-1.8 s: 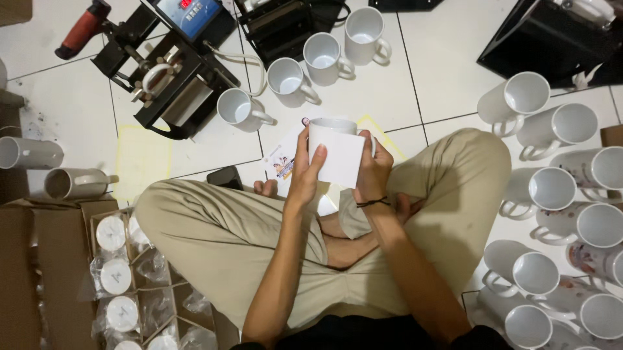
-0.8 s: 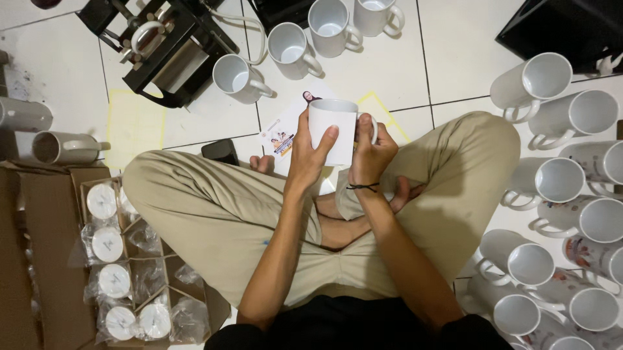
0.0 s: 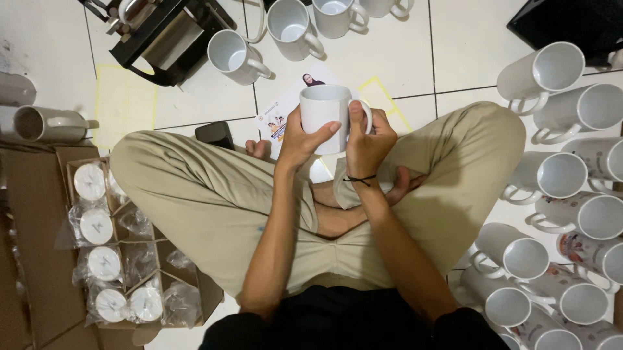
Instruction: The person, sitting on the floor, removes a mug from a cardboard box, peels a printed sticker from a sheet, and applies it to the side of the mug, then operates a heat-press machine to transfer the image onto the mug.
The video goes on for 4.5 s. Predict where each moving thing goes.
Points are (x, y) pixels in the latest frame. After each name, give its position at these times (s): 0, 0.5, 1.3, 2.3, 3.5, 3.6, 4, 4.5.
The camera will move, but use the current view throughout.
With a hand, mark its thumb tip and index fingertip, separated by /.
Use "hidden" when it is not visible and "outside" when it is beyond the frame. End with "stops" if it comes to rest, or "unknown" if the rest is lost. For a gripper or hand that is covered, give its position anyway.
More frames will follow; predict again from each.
white ceramic mug: (326, 115) (298, 124) (306, 121) (298, 126) (296, 124) (298, 121) (303, 120) (297, 122)
white transfer paper strip: (322, 126) (292, 133) (292, 128) (288, 131) (286, 133) (289, 129) (292, 125) (287, 130)
left hand: (338, 132)/(327, 114) (302, 140)/(297, 115) (301, 135)/(299, 118) (304, 135)/(296, 117) (305, 141)/(306, 116) (307, 136)/(303, 112) (304, 129)/(306, 118) (306, 136)/(304, 110)
right hand: (355, 109)/(354, 127) (315, 148)/(324, 117) (320, 148)/(320, 148) (309, 158)/(323, 124) (312, 153)/(320, 119) (309, 154)/(324, 118) (311, 155)/(317, 149) (313, 153)/(322, 120)

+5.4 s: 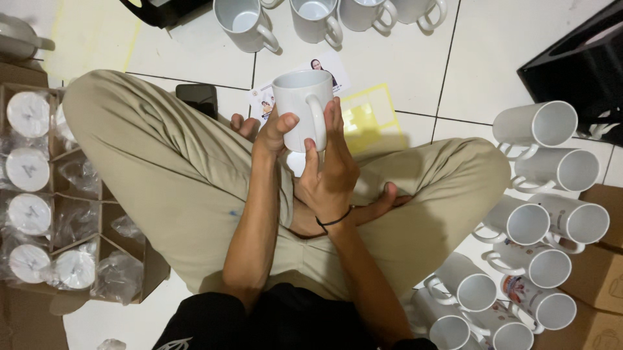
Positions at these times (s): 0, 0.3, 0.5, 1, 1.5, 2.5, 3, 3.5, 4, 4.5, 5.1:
white ceramic mug: (304, 107) (303, 103) (305, 100) (320, 99) (304, 98) (290, 85) (290, 83) stops
white transfer paper strip: (290, 112) (290, 108) (292, 107) (312, 101) (300, 106) (290, 98) (289, 95) (288, 96) (290, 94) (286, 90) (287, 90)
yellow sticker sheet: (369, 117) (369, 117) (369, 117) (369, 117) (369, 117) (331, 127) (327, 120) (317, 121) (310, 103) stops
small white sticker: hidden hidden hidden hidden hidden hidden hidden (361, 98) (362, 98) (317, 91) (309, 87)
left hand: (302, 129)/(317, 94) (303, 129)/(314, 97) (311, 122)/(319, 87) (334, 97)/(327, 98) (325, 124)/(315, 105) (309, 112)/(287, 86) (309, 107)/(289, 85) (310, 106)/(286, 88) (310, 102)/(281, 88) (301, 98)/(292, 83) (302, 99)/(290, 83)
right hand: (313, 144)/(330, 112) (314, 139)/(330, 108) (316, 137)/(335, 106) (326, 118)/(346, 99) (312, 131)/(334, 100) (354, 105)/(369, 99) (354, 105)/(361, 105) (358, 112)/(357, 109) (368, 113)/(377, 115) (314, 108)/(333, 94) (310, 95)/(328, 85)

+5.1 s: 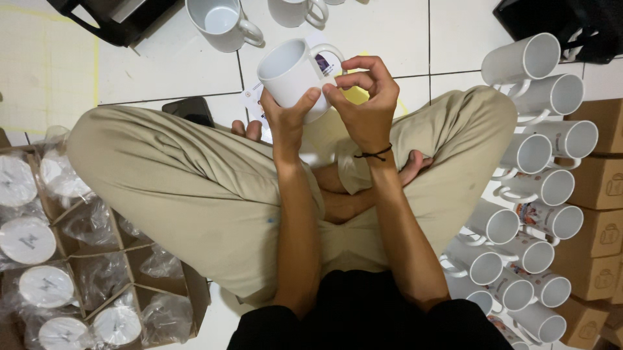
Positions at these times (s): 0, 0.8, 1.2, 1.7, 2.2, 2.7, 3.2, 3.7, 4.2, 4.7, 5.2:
white ceramic mug: (294, 78) (294, 78) (296, 78) (297, 82) (271, 78) (276, 80) (274, 79) (277, 83) (238, 234) outside (251, 328)
white transfer paper strip: (293, 88) (292, 89) (293, 89) (296, 92) (273, 91) (279, 93) (278, 91) (281, 95) (283, 196) (248, 287) (283, 267)
yellow sticker sheet: (354, 95) (354, 95) (354, 95) (354, 95) (354, 95) (342, 105) (342, 99) stops
small white sticker: (326, 83) (321, 83) (322, 82) (325, 82) (295, 75) (298, 74) (296, 72) hidden hidden hidden hidden
small white sticker: hidden hidden hidden hidden hidden hidden (333, 100) (329, 112) (362, 183) (294, 337) (333, 312)
left hand: (315, 95)/(291, 80) (312, 100)/(285, 83) (311, 101)/(284, 85) (311, 100)/(278, 82) (299, 97)/(247, 90) (311, 98)/(256, 89) (315, 92)/(251, 85) (308, 98)/(240, 88) (269, 292)/(231, 160) outside/(230, 245) (276, 331)/(275, 230)
right hand: (329, 90)/(346, 75) (315, 96)/(347, 62) (320, 90)/(347, 63) (327, 81)/(342, 64) (346, 92)/(354, 79) (320, 96)/(339, 82) (324, 103)/(335, 101) (337, 120)/(341, 116) (379, 163)/(387, 148) (288, 318)/(305, 325) (306, 243)/(326, 256)

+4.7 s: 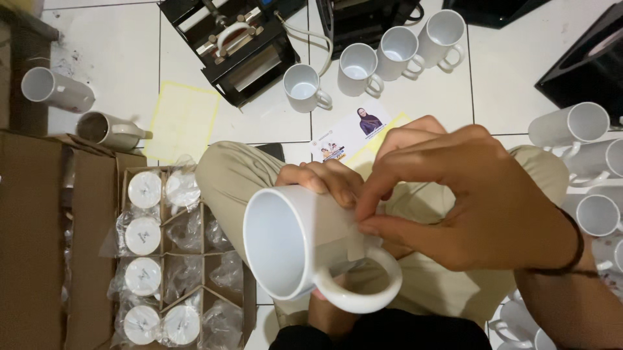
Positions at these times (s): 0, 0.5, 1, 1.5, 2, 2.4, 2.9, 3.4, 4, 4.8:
white ceramic mug: (307, 243) (325, 243) (334, 245) (446, 192) (461, 195) (485, 92) (494, 49) (477, 44) stops
white transfer paper strip: (329, 216) (347, 214) (365, 224) (431, 158) (431, 179) (467, 106) (481, 59) (475, 57) stops
small white sticker: (356, 239) (380, 239) (401, 233) hidden hidden hidden hidden hidden hidden hidden
white ceramic mug: (181, 324) (181, 324) (181, 324) (181, 324) (181, 324) (181, 324) (181, 324) (181, 324) (181, 324) outside
clear plastic bag: (184, 310) (184, 310) (184, 310) (184, 310) (184, 310) (184, 310) (184, 310) (184, 310) (184, 310) (153, 348)
left hand: (319, 292)/(319, 196) (339, 262)/(344, 197) (343, 224)/(357, 200) (467, 223)/(449, 151) (465, 227)/(480, 162) (437, 182)/(402, 117) (406, 157)/(398, 136) (369, 144)/(368, 133) (141, 323)/(129, 321) outside
right hand: (353, 231)/(364, 228) (365, 197)/(378, 198) (373, 273)/(389, 206) (472, 193)/(509, 207) (485, 179)/(505, 187) (511, 98)/(519, 114) (516, 49)/(513, 70) (473, 87)/(483, 84) (179, 300)/(172, 299) (147, 342)/outside

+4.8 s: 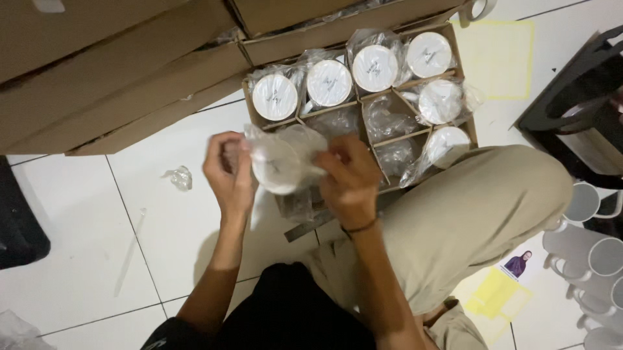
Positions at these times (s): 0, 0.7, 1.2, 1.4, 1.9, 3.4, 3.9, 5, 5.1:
white ceramic mug: (284, 161) (345, 207) (399, 219) (472, 242) (463, 270) (533, 342) (531, 340) (528, 338) (534, 341)
clear plastic bag: (297, 151) (346, 194) (311, 196) (267, 103) (300, 146) hidden hidden hidden hidden
printed transfer paper strip: (516, 262) (516, 262) (516, 262) (516, 262) (516, 262) (516, 262) (519, 269) (534, 287) (545, 301)
left hand: (246, 150)/(248, 143) (321, 187)/(330, 204) (248, 167)/(264, 182) (221, 137)/(211, 140) (314, 154)/(301, 149) (504, 274)/(531, 263) (498, 270)/(528, 265) (527, 277)/(542, 277) (539, 294)/(556, 293)
right hand: (331, 162)/(316, 172) (381, 242)/(373, 238) (420, 264)/(449, 243) (499, 298)/(526, 297) (485, 319)/(501, 328) outside outside outside outside

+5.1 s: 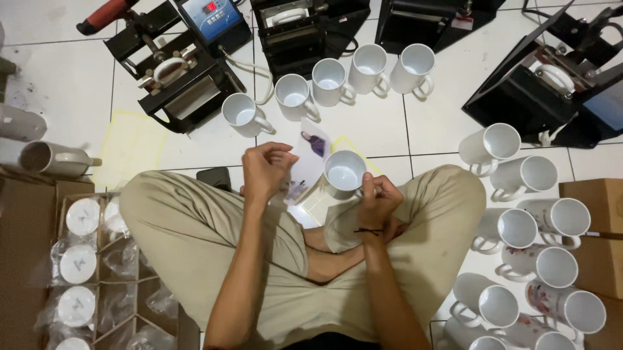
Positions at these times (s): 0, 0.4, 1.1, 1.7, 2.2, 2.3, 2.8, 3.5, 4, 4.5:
white ceramic mug: (344, 175) (338, 186) (322, 201) (334, 211) (346, 207) (348, 206) (360, 202) (368, 178) (349, 180) (331, 174)
printed transfer paper strip: (308, 160) (314, 155) (340, 156) (342, 167) (366, 164) (365, 165) (362, 171) (344, 164) (339, 204) (328, 186)
printed transfer paper strip: hidden hidden hidden (327, 155) (300, 161) (305, 163) stops
left hand: (296, 167)/(294, 156) (310, 165)/(308, 162) (339, 197)/(335, 185) (317, 172)/(321, 168) (292, 153)/(293, 145) (300, 160)/(297, 137) (326, 208)/(356, 180) (340, 199)/(349, 186) (335, 185)/(338, 167) (336, 186)/(324, 166)
right hand: (369, 177)/(365, 195) (355, 180)/(361, 188) (324, 207)/(336, 186) (341, 195)/(338, 205) (377, 183)/(378, 200) (373, 184)/(374, 202) (371, 182)/(368, 194) (401, 175)/(396, 188) (375, 178)/(370, 186) (355, 183)/(358, 175)

